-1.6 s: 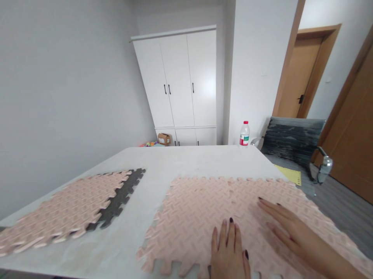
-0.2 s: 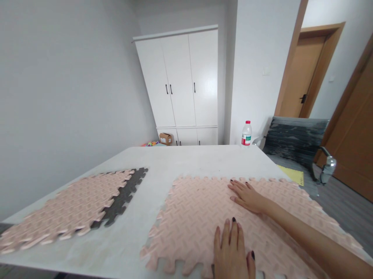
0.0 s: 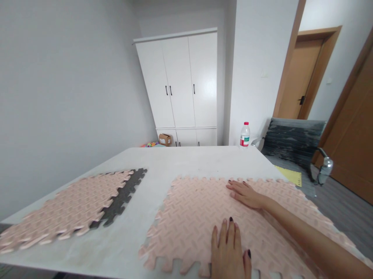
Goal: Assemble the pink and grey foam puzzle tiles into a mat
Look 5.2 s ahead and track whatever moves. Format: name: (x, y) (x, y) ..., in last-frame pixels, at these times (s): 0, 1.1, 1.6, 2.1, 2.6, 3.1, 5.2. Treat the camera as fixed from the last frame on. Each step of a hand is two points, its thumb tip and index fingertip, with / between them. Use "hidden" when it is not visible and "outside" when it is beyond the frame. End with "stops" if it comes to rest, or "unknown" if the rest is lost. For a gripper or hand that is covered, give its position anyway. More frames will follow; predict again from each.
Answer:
pink foam puzzle tile: (75, 201) (75, 201) (129, 167) (165, 144) (249, 168) (247, 165) (249, 164)
left hand: (244, 249)/(239, 226) (202, 230)/(205, 219) unknown
right hand: (232, 195)/(227, 187) (239, 204)/(233, 192) (294, 208)/(289, 195) (294, 213)/(285, 198) (296, 212)/(285, 199) (275, 181)/(272, 175) (251, 180)/(265, 172)

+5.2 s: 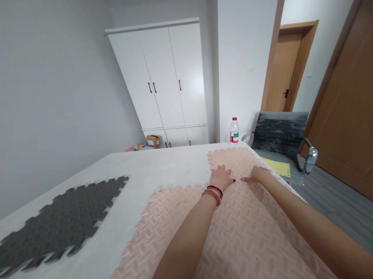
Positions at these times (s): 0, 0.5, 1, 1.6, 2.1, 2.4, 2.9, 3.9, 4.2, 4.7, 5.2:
dark grey foam puzzle tile: (69, 213) (69, 213) (69, 213) (69, 213) (60, 221) (59, 220) (105, 171) (183, 168) stops
left hand: (235, 180)/(229, 174) (225, 179)/(227, 176) (220, 181)/(226, 175) (162, 182)/(165, 182) (63, 247)/(50, 263) (59, 249)/(53, 263) (80, 200)/(79, 206) (157, 182)/(158, 176) (155, 190)/(154, 184) (149, 192)/(155, 188) (149, 192)/(155, 187)
right hand: (242, 179)/(255, 169) (259, 175)/(261, 175) (264, 176)/(261, 174) (266, 178)/(262, 175) (265, 179)/(262, 174) (265, 179)/(262, 173) (265, 179)/(262, 173) (263, 179)/(260, 173) (258, 175)/(258, 176) (209, 178)/(206, 171) (206, 176)/(206, 166)

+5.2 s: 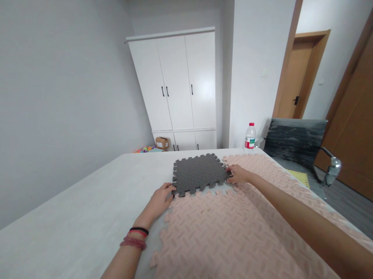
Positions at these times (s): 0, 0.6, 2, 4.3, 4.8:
left hand: (171, 195)/(177, 191) (173, 194)/(177, 191) (178, 194)/(179, 188) (187, 200)/(195, 193) (186, 200)/(195, 192)
right hand: (229, 182)/(226, 172) (231, 193)/(228, 181) (233, 191)/(229, 186) (228, 159)/(225, 155) unknown

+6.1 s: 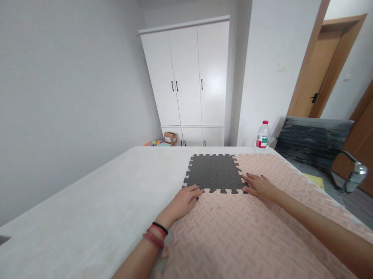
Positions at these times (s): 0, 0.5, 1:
right hand: (244, 188)/(242, 177) (232, 191)/(243, 182) (222, 191)/(239, 183)

